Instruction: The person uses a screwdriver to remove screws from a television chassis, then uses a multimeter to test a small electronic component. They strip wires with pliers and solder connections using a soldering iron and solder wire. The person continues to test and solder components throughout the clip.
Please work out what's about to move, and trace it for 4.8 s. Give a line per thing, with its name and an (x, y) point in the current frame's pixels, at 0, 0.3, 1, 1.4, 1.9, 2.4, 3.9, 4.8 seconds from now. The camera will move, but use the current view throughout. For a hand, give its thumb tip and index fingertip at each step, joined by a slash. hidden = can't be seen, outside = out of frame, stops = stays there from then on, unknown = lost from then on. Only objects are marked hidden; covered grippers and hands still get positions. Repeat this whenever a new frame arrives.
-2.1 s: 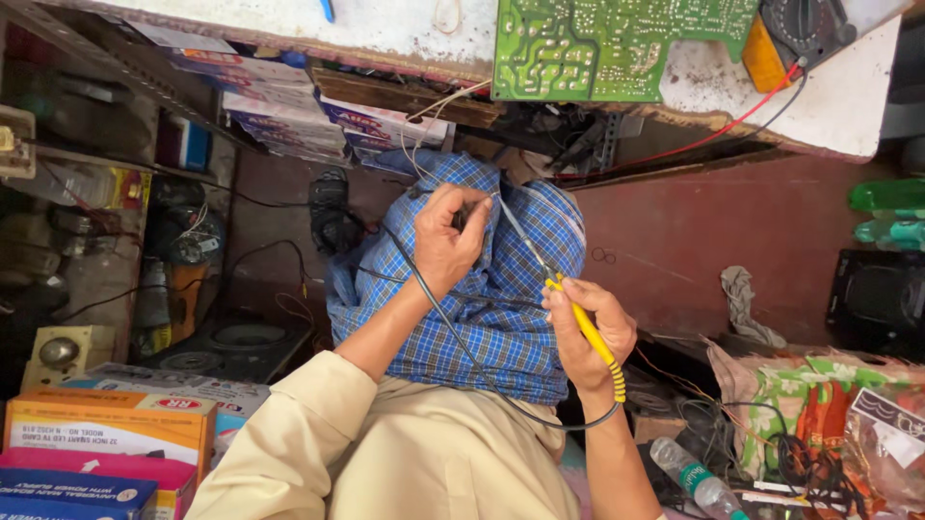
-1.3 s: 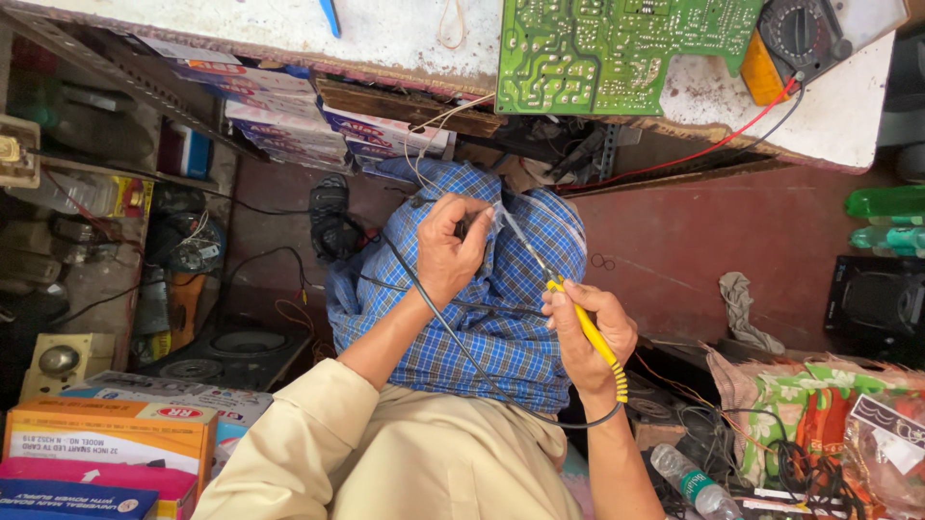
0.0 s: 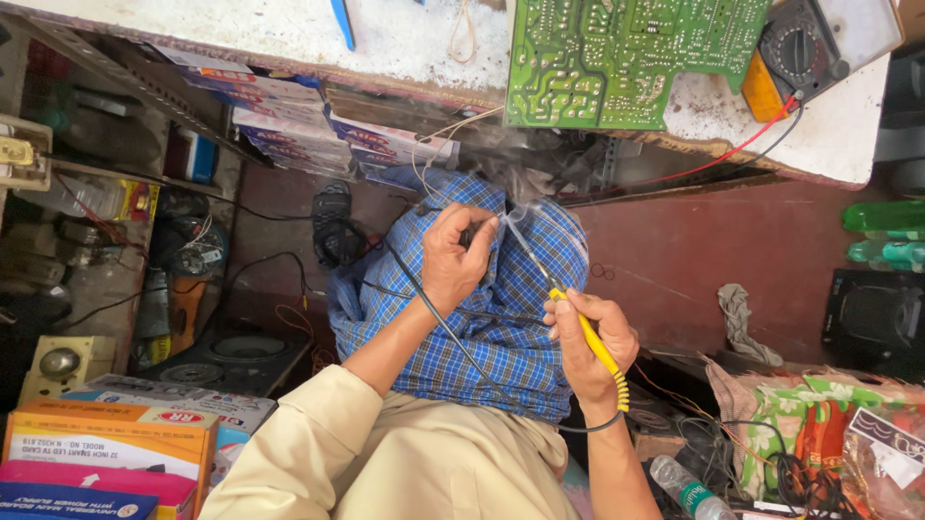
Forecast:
yellow soldering iron: (575, 313) (576, 313) (575, 313) (575, 312) (575, 312) (577, 314) (545, 203) (126, 69)
left hand: (493, 221)/(490, 222) (493, 221)/(492, 222) (493, 221)/(490, 220) (494, 220)/(491, 221) (494, 221)/(491, 222) (493, 220)/(490, 221) (503, 219)/(497, 219) (518, 218)/(512, 211)
right hand: (564, 307)/(567, 295) (562, 308)/(567, 296) (565, 307)/(566, 298) (564, 305)/(566, 298) (564, 306)/(566, 298) (568, 308)/(570, 302) (576, 195)/(563, 202) (198, 81)/(167, 24)

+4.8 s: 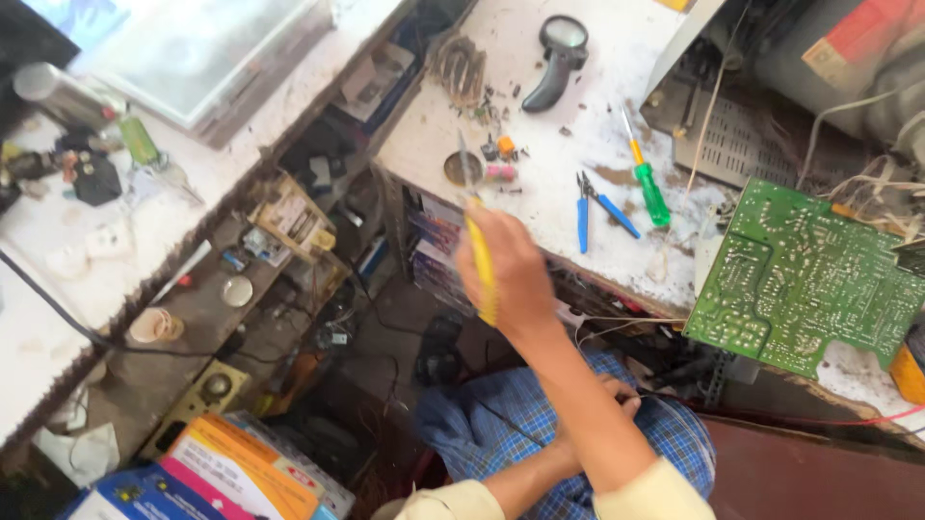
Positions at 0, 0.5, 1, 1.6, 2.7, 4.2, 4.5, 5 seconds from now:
yellow soldering iron: (477, 238) (422, 204) stops
blue-handled cutting pliers: (596, 208) (596, 208) (596, 240) (635, 452) (636, 444) (637, 449) (632, 445) (631, 444)
left hand: (637, 405)/(631, 396) (610, 394)/(608, 386) (605, 391)/(605, 387) (616, 399)/(617, 398) (602, 401)/(618, 391) (613, 395)/(615, 394) stops
right hand: (470, 240)/(476, 208) (507, 188)/(504, 155) (636, 234)/(638, 226) (646, 439)/(645, 426) (648, 433)/(649, 419) (650, 436)/(651, 423) (646, 431)/(647, 419) (646, 429)/(645, 417)

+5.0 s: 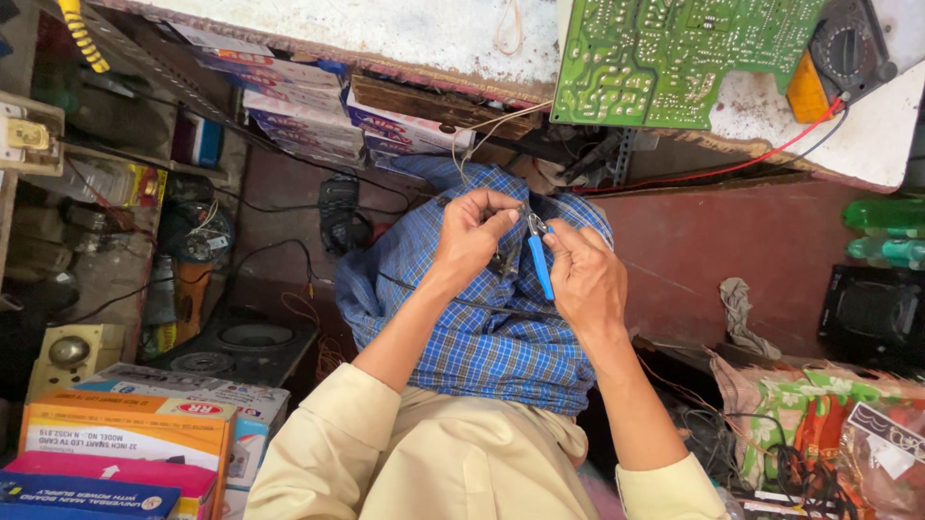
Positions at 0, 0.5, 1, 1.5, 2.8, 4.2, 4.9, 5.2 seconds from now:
blue-handled cutting pliers: (541, 253) (555, 251) (544, 257) (543, 253) outside stops
thin wire lead with black end: (507, 211) (506, 210) (508, 214) (509, 212) (523, 203) (518, 232) (517, 236) (520, 220)
left hand: (516, 215)/(518, 209) (512, 216)/(520, 199) (516, 212)/(516, 211) (515, 216)/(522, 203) (535, 199)/(531, 201) (527, 229)/(527, 230) (518, 237)/(516, 234) (530, 229)/(532, 218)
right hand: (550, 236)/(549, 222) (565, 235)/(565, 221) (553, 237)/(552, 223) (555, 235)/(554, 221) (540, 193)/(529, 175) (544, 228)/(548, 258) (539, 240)/(534, 248) (531, 211)/(533, 212)

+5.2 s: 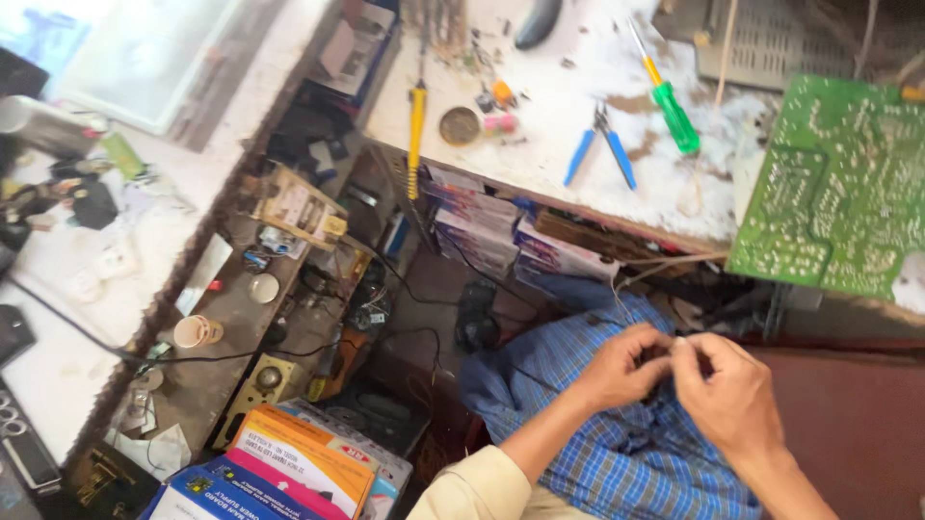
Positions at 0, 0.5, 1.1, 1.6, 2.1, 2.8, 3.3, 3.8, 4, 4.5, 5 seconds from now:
small round flux tin: (460, 126) (460, 126) (664, 339) (684, 378) (680, 379) (693, 382) (580, 227) (457, 120) stops
thin wire lead with black end: (665, 351) (630, 357) (624, 345) (650, 358) (652, 358) (655, 356) (653, 347) (639, 342) (633, 340) (660, 347) (661, 349)
left hand: (674, 362)/(676, 352) (682, 369)/(683, 337) (641, 345)/(640, 339) (660, 360)/(652, 359) (666, 358)/(658, 357) (669, 360)/(661, 358) (679, 340)/(679, 324) (672, 349)/(663, 314) (645, 338)/(648, 332) (663, 347)/(658, 346) (661, 351)/(657, 347)
right hand: (679, 344)/(680, 346) (469, 159)/(470, 104) (648, 354)/(668, 308) (668, 397)/(685, 354) (662, 399)/(679, 357) (680, 397)/(699, 359) (573, 256)/(602, 211) (484, 173)/(496, 135) (637, 277)/(640, 268) (679, 350)/(683, 342) (698, 346)/(695, 362)

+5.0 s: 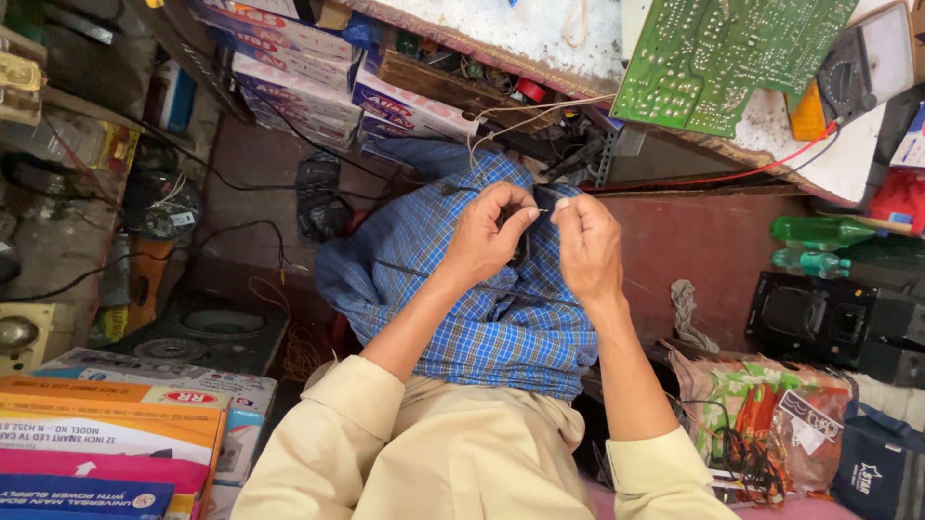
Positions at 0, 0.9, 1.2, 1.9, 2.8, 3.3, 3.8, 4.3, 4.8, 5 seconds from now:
yellow soldering iron: (153, 3) outside outside (665, 158) (642, 148) (682, 281) (621, 296) stops
thin wire lead with black end: (532, 211) (519, 200) (505, 201) (530, 206) (528, 205) (511, 198) stops
left hand: (533, 212)/(528, 209) (544, 191)/(537, 187) (523, 195)/(518, 192) (536, 206)/(532, 203) (535, 206)/(530, 202) (522, 195)/(515, 196) stops
right hand: (566, 202)/(561, 219) outside outside (648, 177)/(652, 185) (617, 160)/(618, 186) (680, 292)/(689, 305) (605, 297)/(610, 306) stops

